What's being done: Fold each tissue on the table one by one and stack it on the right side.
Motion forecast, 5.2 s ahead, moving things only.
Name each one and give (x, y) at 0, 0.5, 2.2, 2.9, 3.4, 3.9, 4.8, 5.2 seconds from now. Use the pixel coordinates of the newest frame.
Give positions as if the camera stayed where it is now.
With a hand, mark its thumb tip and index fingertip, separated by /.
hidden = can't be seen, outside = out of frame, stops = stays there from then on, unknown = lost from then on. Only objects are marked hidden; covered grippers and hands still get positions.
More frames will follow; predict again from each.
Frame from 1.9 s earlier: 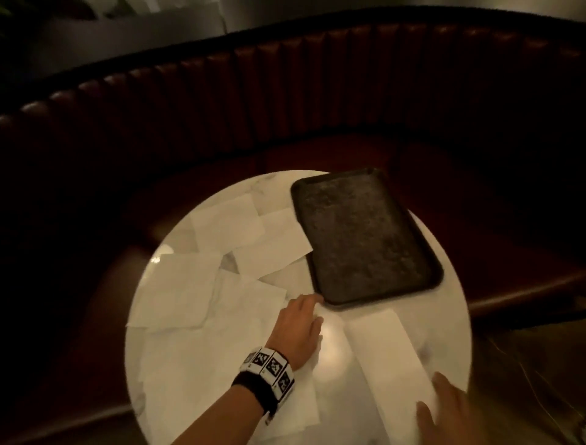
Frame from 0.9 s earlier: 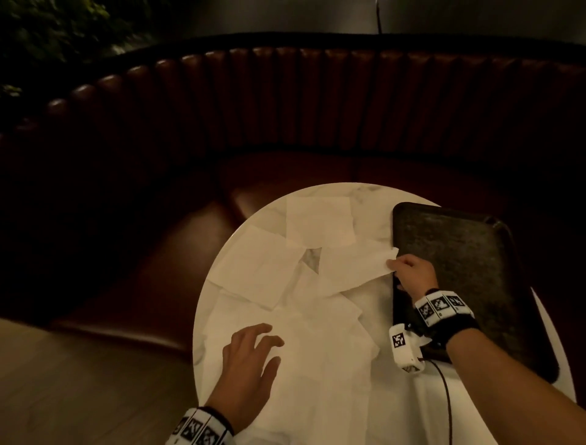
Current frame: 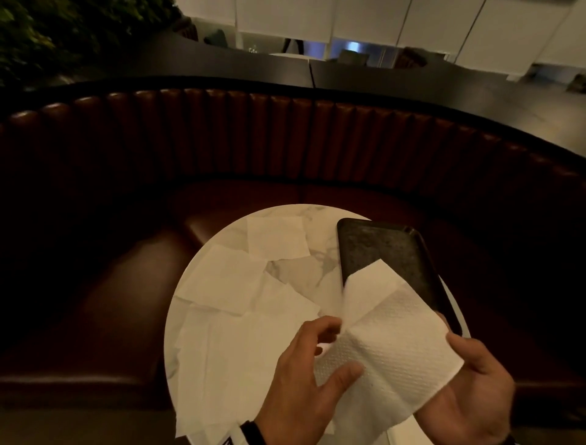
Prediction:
white paper tissue: (389, 353) (320, 392) hidden (395, 391) stops
white paper tissue: (223, 278) (223, 278) (223, 278) hidden hidden (237, 300) (276, 324) (287, 355)
left hand: (364, 370)/(346, 325) (323, 365)/(325, 364) unknown
right hand: (449, 337)/(406, 299) (326, 381)/(322, 333) unknown

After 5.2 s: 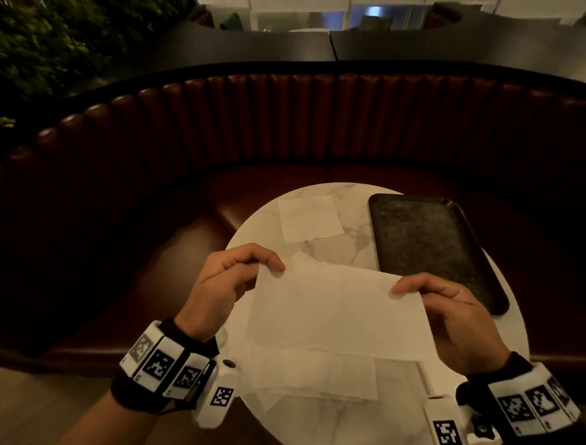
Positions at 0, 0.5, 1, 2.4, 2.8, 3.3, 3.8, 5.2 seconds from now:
white paper tissue: (341, 310) (330, 299) (442, 356) (437, 351) stops
white paper tissue: hidden hidden hidden (338, 345) (338, 341) (407, 319) (426, 369) (454, 366)
left hand: (256, 268)/(281, 273) (322, 272)/(329, 250) (419, 304)/(420, 306) (281, 364)/(269, 332) (281, 367)/(269, 339) (378, 355)/(366, 311) (395, 359)/(393, 336) (440, 314)/(435, 315)
right hand: (408, 298)/(399, 298) (331, 281)/(324, 285) (468, 397)/(458, 397) (331, 327)/(332, 307) (332, 306)/(332, 293) (417, 275)/(414, 262) (463, 312)/(459, 307) (473, 416)/(473, 420)

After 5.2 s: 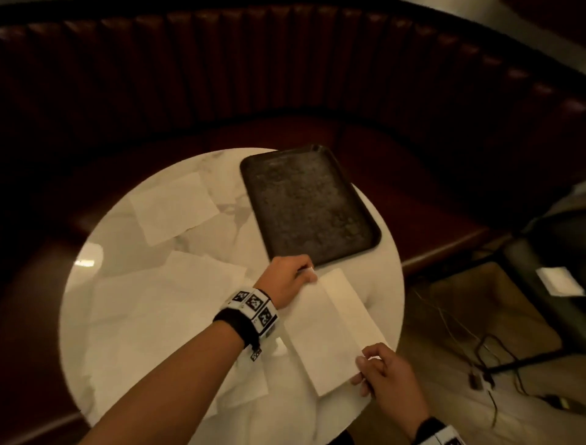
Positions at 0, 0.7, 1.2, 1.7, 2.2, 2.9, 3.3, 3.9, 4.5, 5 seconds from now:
white paper tissue: (322, 338) (351, 314) (295, 317) (295, 317) (295, 317) (295, 317) (295, 317) (295, 317) hidden hidden
white paper tissue: hidden hidden (192, 352) (173, 356) (150, 362) (233, 312) (201, 350) (219, 358) (360, 322) (352, 313)
left hand: (315, 276)/(311, 279) (338, 276)/(330, 265) (166, 364)/(154, 342) (171, 400)/(154, 372) (161, 378)/(137, 353) (202, 315)/(175, 282) (193, 304)/(198, 300) (218, 265)/(220, 265) (340, 274)/(344, 276) (331, 276)/(327, 268)
right hand: (359, 361)/(360, 364) (377, 348)/(387, 336) (267, 342)/(264, 318) (177, 322)/(175, 296) (164, 310)/(161, 312) (300, 272)/(288, 268) (244, 315)/(242, 278) (283, 350)/(278, 350) (381, 350)/(382, 342) (378, 346)/(381, 338)

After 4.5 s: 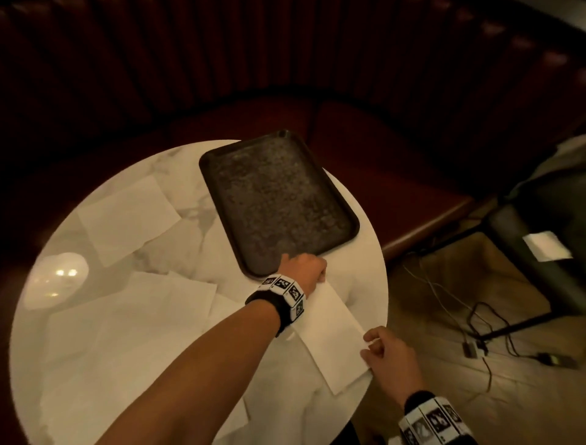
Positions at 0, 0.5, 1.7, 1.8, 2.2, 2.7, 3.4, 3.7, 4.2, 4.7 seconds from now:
white paper tissue: (334, 335) (327, 329) (288, 325) stops
white paper tissue: hidden hidden (159, 338) (159, 338) (159, 338) (159, 332) (141, 353) (117, 387) (161, 439) outside
left hand: (316, 274)/(320, 276) (305, 279)/(300, 270) outside/(119, 425) outside/(120, 425) outside/(125, 419) outside/(122, 421) (125, 441)/(118, 420) (47, 388)/outside (115, 380)/(120, 377) (115, 344)/(122, 331)
right hand: (364, 353)/(364, 345) (361, 349)/(364, 338) (182, 336)/(170, 328) (183, 334)/(169, 329) (173, 340)/(170, 328) (171, 332)/(177, 328) (144, 344)/(150, 349) (133, 392)/(130, 402) (93, 425)/(107, 389) outside

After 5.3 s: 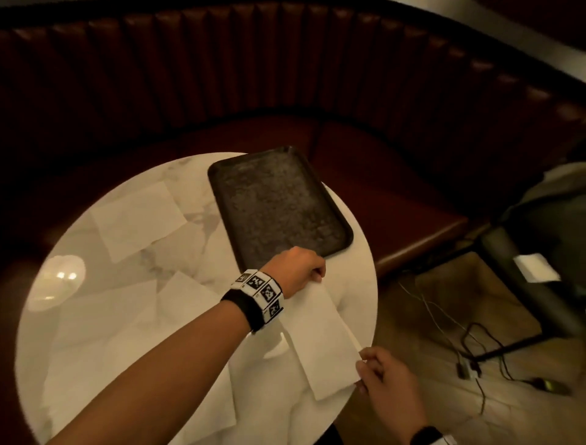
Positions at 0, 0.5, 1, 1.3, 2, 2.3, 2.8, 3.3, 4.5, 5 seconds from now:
white paper tissue: (320, 339) (324, 334) (285, 319) (285, 319) (285, 319) (285, 319) (285, 319) (285, 319) hidden hidden
white paper tissue: hidden hidden (197, 380) (197, 380) (178, 376) (131, 377) (177, 366) (146, 403) (321, 334) (292, 312)
left hand: (318, 277)/(320, 277) (316, 279)/(318, 273) (187, 357)/(192, 344) (117, 426)/(106, 396) (116, 426)/(94, 406) (85, 413)/(66, 387) (91, 384)/(80, 346) (95, 386)/(104, 382) (304, 279)/(316, 283) (199, 324)/(194, 304)
right hand: (358, 366)/(357, 364) (358, 346)/(359, 332) (315, 388)/(319, 365) (224, 363)/(219, 344) (168, 338)/(172, 330) (128, 340)/(136, 340) (207, 299)/(188, 286) (98, 413)/(117, 367) (353, 341)/(363, 353) (322, 340)/(333, 337)

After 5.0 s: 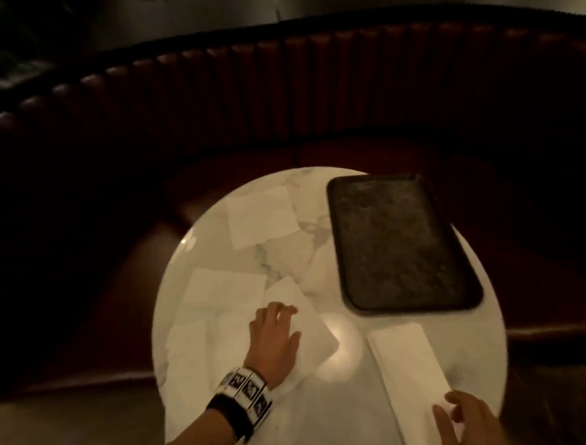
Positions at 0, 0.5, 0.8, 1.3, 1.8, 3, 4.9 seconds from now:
white paper tissue: (240, 353) (240, 353) (234, 359) (209, 351) (234, 315) (185, 396) (387, 374)
left hand: (298, 336)/(296, 314) (223, 389)/(217, 356) (224, 387)/(219, 357) (213, 377)/(207, 348) (205, 340)/(192, 290) (180, 350)/(185, 333) (221, 330)/(222, 307)
right hand: (430, 411)/(443, 412) (255, 317)/(260, 304) (243, 312)/(249, 300) (222, 296)/(212, 293) (239, 328)/(215, 320) (231, 395)/(227, 403) (348, 444)/(355, 437)

